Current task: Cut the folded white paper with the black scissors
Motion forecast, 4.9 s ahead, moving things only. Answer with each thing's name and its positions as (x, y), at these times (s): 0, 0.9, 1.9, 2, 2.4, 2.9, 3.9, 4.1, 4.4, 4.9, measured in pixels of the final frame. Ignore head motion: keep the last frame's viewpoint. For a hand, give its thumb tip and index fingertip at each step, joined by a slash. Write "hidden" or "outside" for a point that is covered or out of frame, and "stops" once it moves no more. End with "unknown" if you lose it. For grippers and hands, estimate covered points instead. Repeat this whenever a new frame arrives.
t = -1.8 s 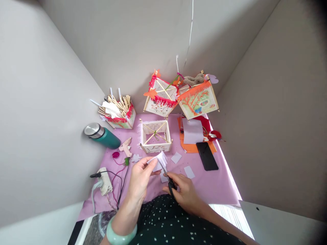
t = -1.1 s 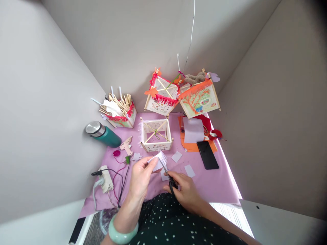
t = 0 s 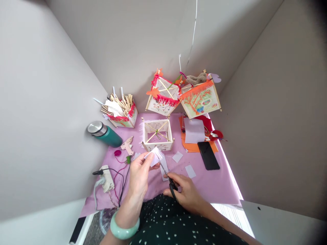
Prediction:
right hand: (164, 189)/(165, 179) (163, 186)/(164, 178) (165, 184)/(165, 177) (165, 183)/(165, 178) (166, 182)/(165, 176) (165, 183)/(165, 176) (164, 188)/(164, 181) (164, 187)/(164, 180) (164, 186)/(164, 179) (165, 184)/(164, 178)

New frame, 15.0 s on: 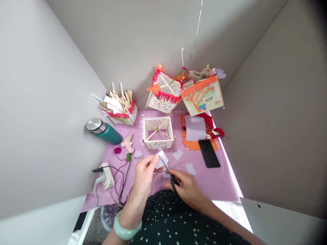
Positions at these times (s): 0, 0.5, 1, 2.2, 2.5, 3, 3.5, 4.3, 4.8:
left hand: (160, 154)/(163, 158) (160, 155)/(163, 158) (156, 152)/(158, 152) (157, 153)/(160, 154) (158, 154)/(161, 156) (159, 154)/(162, 157) (159, 155)/(162, 157) (156, 152)/(159, 153) (157, 153)/(159, 154)
right hand: (165, 183)/(165, 174) (166, 181)/(165, 175) (165, 190)/(164, 179) (166, 182)/(165, 176) (165, 183)/(165, 176) (166, 183)/(166, 176) (166, 182)/(166, 175) (165, 186)/(164, 177) (165, 183)/(164, 178)

